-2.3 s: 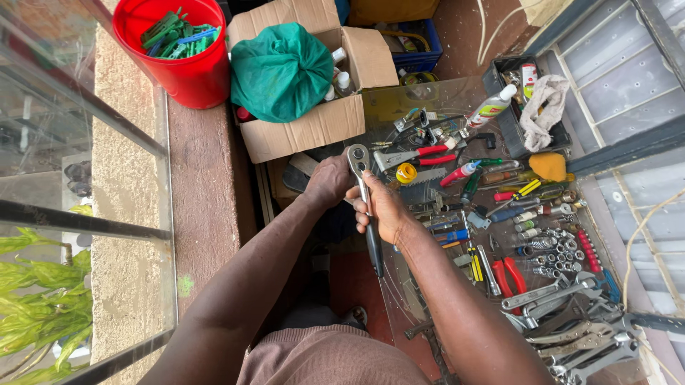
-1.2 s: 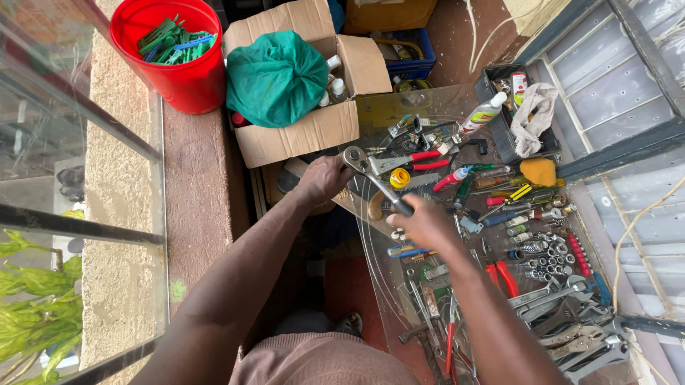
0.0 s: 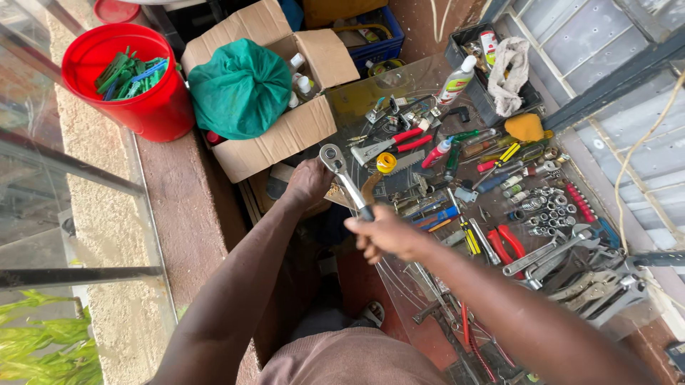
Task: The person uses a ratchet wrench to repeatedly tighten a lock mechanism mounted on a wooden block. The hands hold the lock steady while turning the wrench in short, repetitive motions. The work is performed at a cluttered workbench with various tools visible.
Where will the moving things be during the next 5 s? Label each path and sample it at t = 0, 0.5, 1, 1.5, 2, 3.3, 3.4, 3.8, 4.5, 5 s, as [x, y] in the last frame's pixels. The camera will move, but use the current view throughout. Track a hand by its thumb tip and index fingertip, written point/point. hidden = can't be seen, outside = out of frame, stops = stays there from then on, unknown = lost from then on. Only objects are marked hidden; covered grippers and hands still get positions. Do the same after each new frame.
chrome ratchet wrench with black grip: [356, 199] [346, 208] [381, 173] [372, 130] [379, 156] [334, 215] [348, 212] [381, 147] [317, 221] [387, 184]
left hand: [334, 165]/[328, 166] [333, 172]/[332, 168] [339, 168]/[332, 167] [340, 168]/[336, 166] [342, 159]/[342, 164] [357, 162]/[336, 177] [355, 159]/[339, 177] [354, 174]/[353, 173] [355, 166]/[341, 183] [355, 174]/[360, 174]
right hand: [349, 223]/[361, 228] [331, 234]/[336, 233] [396, 188]/[392, 171] [390, 124]/[375, 119] [393, 170]/[397, 157] [320, 237]/[325, 242] [338, 235]/[347, 241] [398, 155]/[400, 136] [294, 234]/[299, 252] [392, 206]/[401, 203]

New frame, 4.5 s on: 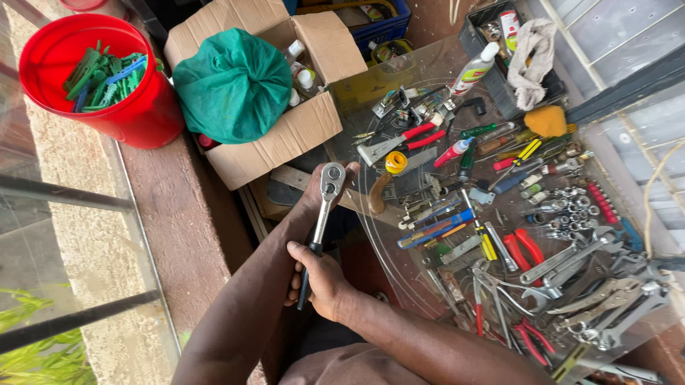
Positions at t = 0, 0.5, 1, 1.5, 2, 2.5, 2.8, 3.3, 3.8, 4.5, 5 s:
chrome ratchet wrench with black grip: [319, 232] [393, 186] [382, 147] [321, 229] [388, 203] [392, 147] [360, 230] [374, 218] [380, 212] [362, 128] [383, 137]
left hand: [357, 167]/[342, 185] [357, 176]/[362, 174] [356, 177]/[353, 178] [361, 165]/[347, 187] [359, 166]/[352, 179] [354, 171]/[360, 165] [363, 176]/[364, 168] [357, 167]/[354, 178] [353, 168]/[348, 177] [358, 168]/[354, 169] [350, 169]/[352, 170]
right hand: [295, 249]/[302, 267] [400, 212]/[408, 205] [397, 153]/[412, 134] [299, 235]/[300, 264] [388, 229]/[401, 225] [403, 158]/[427, 148] [335, 248]/[360, 265] [368, 248]/[384, 247] [380, 242]/[397, 244] [384, 107]/[380, 112] [383, 147]/[387, 130]

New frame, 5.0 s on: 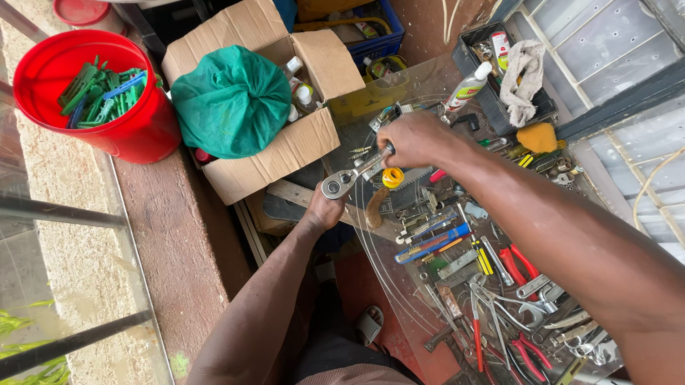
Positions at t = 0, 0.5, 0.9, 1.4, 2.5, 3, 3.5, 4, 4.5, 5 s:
chrome ratchet wrench with black grip: [381, 156] [385, 169] [389, 171] [319, 141] [374, 229] [347, 135] [353, 242] [355, 249] [389, 217] [381, 161]
left hand: [348, 187]/[349, 187] [349, 185]/[351, 181] [340, 191]/[350, 185] [356, 181]/[350, 190] [348, 180]/[340, 198] [350, 179]/[344, 183] [347, 173]/[347, 187] [352, 182]/[345, 199] [345, 194]/[352, 191] [348, 186]/[353, 181]
right hand: [381, 167]/[385, 149] [353, 189]/[357, 170] [366, 182]/[370, 157] [320, 124]/[317, 124] [367, 254]/[376, 248] [363, 115]/[358, 119] [330, 261]/[339, 277] [335, 263]/[345, 282] [363, 191]/[380, 229] [351, 173]/[391, 173]

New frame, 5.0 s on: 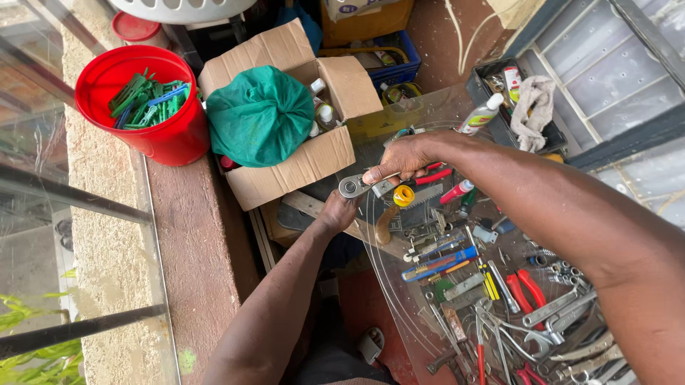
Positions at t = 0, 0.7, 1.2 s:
chrome ratchet wrench with black grip: [396, 170] [381, 219] [371, 240]
left hand: [361, 194]/[366, 191] [363, 200]/[363, 192] [371, 204]/[370, 183]
right hand: [367, 180]/[404, 183] [361, 192]/[378, 224] [371, 201]/[367, 237]

